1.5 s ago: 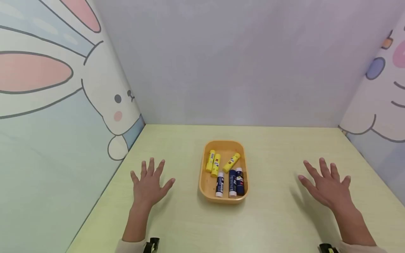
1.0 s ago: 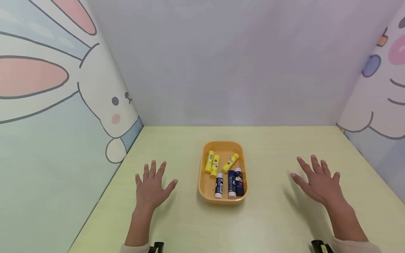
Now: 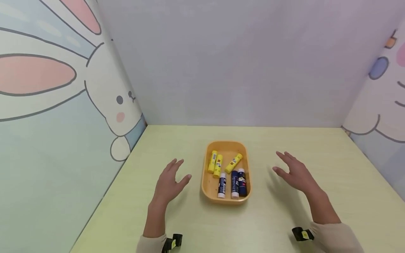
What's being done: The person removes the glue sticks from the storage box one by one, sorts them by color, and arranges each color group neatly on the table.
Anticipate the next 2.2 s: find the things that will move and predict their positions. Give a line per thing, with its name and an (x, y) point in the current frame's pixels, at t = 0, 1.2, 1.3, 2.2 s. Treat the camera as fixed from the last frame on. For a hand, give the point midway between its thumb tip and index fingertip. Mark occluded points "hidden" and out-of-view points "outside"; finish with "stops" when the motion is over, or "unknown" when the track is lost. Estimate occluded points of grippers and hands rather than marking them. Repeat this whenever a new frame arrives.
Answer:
left hand: (185, 170) (204, 170) (203, 170) (205, 173)
right hand: (278, 162) (246, 154) (245, 154) (233, 154)

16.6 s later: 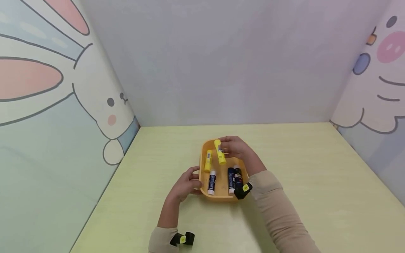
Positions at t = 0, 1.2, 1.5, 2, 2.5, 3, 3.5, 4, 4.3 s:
yellow glue stick: (220, 153) (231, 154) (235, 158) (243, 160) (253, 158) (261, 154) stops
right hand: (218, 144) (231, 145) (235, 150) (244, 154) (254, 151) (264, 148) stops

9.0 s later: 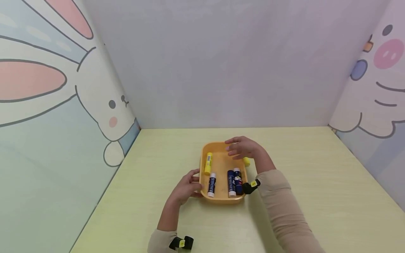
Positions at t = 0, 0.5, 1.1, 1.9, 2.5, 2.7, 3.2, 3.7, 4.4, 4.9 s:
yellow glue stick: (208, 164) (208, 164) (208, 164) (207, 163) (206, 163) (208, 162) (214, 160) (219, 157) (228, 156) (241, 154)
right hand: (227, 147) (218, 151) (210, 155) (207, 159) (207, 159) (207, 159) (211, 154) (216, 152) (228, 151) (242, 149)

